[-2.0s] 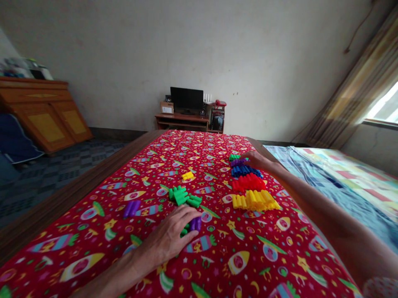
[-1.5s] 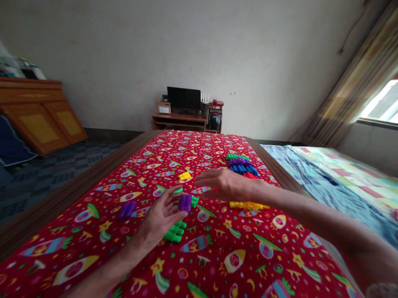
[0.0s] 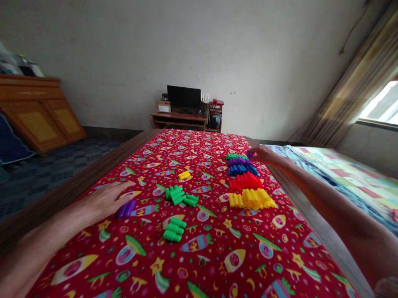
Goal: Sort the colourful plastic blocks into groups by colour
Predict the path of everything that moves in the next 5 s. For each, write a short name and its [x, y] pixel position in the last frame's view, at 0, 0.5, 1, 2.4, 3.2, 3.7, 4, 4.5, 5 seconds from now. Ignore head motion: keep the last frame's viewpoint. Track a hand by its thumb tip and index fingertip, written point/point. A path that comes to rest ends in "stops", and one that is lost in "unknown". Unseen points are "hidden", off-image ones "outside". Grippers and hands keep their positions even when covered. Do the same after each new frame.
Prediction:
purple plastic block: [127, 209] [128, 205] [149, 188] [191, 210] [244, 157] hidden hidden hidden hidden
green plastic block: [177, 196] [177, 196] [177, 196] [177, 196] [177, 196] [177, 196] [176, 192] [214, 146] [230, 152]
left hand: [135, 190]/[136, 187] [137, 200]/[139, 197] [157, 186]/[154, 176] [185, 209]/[183, 192] [181, 205]/[183, 205] [160, 190]/[162, 189] [160, 192]/[162, 187] [159, 194]/[165, 192] [159, 194]/[164, 194]
right hand: [251, 158]/[249, 157] [248, 161]/[247, 162] [241, 152]/[238, 152] [190, 215]/[175, 214] [245, 159]/[237, 151] [229, 156]/[223, 158] [175, 201]/[175, 198] [215, 153]/[209, 144] [233, 153]/[228, 153]

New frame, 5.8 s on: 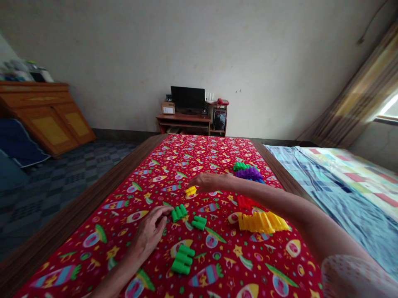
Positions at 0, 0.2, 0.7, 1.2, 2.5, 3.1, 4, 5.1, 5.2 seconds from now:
small green plastic block: [199, 223] [199, 223] [199, 223] [199, 223] [199, 223] [215, 191] hidden hidden hidden
green plastic block: [183, 260] [183, 260] [183, 260] [183, 260] [183, 260] [183, 260] [183, 260] [197, 234] [201, 233]
left hand: [167, 215]/[172, 211] [169, 216]/[172, 207] [164, 214]/[163, 200] [164, 213]/[164, 204] [166, 214]/[168, 206] [165, 215]/[168, 206] [164, 215]/[167, 206] [198, 240]/[200, 208] [200, 242]/[203, 209]
right hand: [197, 193]/[190, 193] [189, 196]/[191, 194] [181, 212]/[174, 213] unknown

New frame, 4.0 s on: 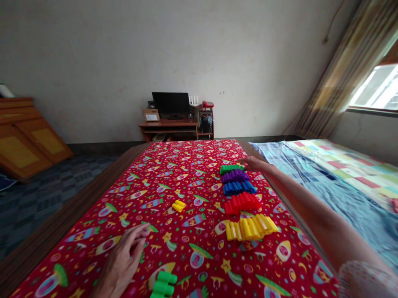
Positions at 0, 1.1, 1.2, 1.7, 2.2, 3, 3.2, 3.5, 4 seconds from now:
green plastic block: [164, 286] [180, 255] [184, 254] [206, 195] [234, 162] hidden hidden hidden hidden
yellow plastic block: [178, 206] [178, 206] [178, 206] [178, 206] [178, 206] [177, 206] [182, 210] [212, 205] [232, 231]
left hand: [143, 237]/[147, 226] [177, 265]/[183, 223] [180, 268]/[186, 224] [182, 244]/[187, 227] [182, 241]/[185, 232] [184, 245]/[188, 234] [184, 245]/[188, 236] [185, 247]/[189, 237] [186, 248]/[189, 238]

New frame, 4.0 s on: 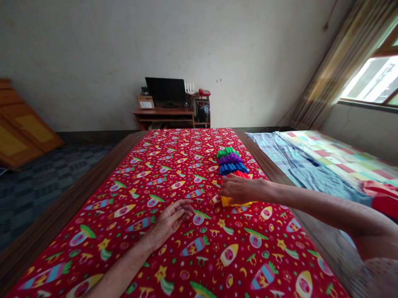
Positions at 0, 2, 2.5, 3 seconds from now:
left hand: [189, 210]/[191, 204] [186, 215]/[195, 217] stops

